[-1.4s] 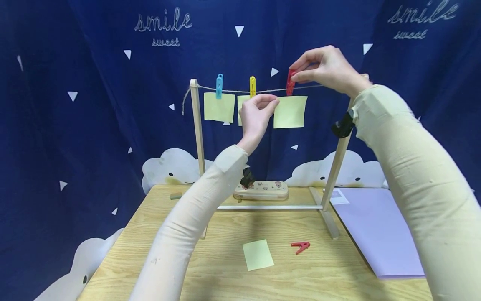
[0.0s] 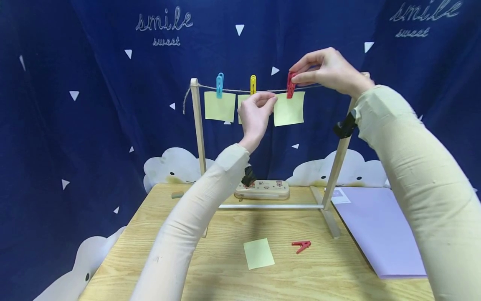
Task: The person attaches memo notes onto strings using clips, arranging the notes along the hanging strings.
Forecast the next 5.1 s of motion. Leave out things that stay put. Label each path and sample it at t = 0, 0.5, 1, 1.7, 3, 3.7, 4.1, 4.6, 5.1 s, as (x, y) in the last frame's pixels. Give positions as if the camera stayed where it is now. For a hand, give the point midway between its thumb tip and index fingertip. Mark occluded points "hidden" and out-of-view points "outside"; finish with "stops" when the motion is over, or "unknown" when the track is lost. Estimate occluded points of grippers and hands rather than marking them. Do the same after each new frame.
left hand: (278, 96) (279, 97) (277, 97) (274, 110) (252, 185) (242, 228) (245, 239) stops
right hand: (293, 77) (292, 80) (291, 80) (291, 79) (311, 168) (301, 230) (298, 234) stops

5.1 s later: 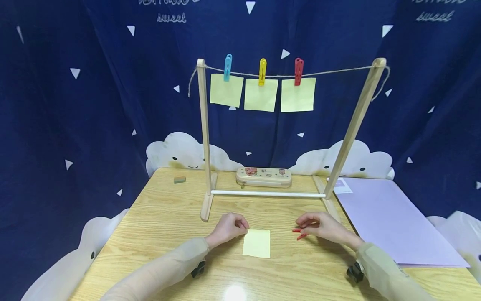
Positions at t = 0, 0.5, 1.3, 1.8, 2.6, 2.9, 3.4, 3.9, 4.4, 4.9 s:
yellow memo note: (257, 243) (254, 236) (252, 231) (257, 224) (286, 191) (298, 173) (328, 131) (345, 102) (345, 98) (340, 98)
red plastic clip: (301, 233) (302, 232) (301, 230) (306, 228) (325, 204) (333, 177) (362, 112) (368, 65) (353, 57) (346, 62)
left hand: (249, 230) (246, 223) (247, 217) (255, 209) (279, 177) (292, 158) (322, 115) (335, 87) (336, 83) (331, 82)
right hand: (300, 227) (299, 233) (297, 233) (303, 226) (322, 200) (334, 176) (368, 111) (375, 61) (360, 51) (351, 55)

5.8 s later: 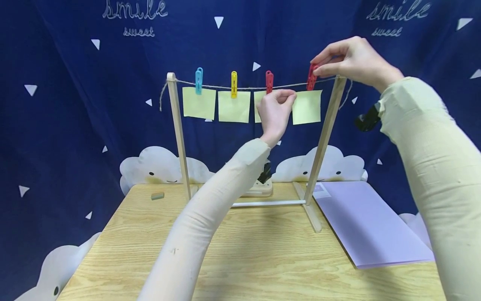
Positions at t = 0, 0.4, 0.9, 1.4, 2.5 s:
left hand: (298, 93) (297, 92) (299, 89) (299, 91) (289, 115)

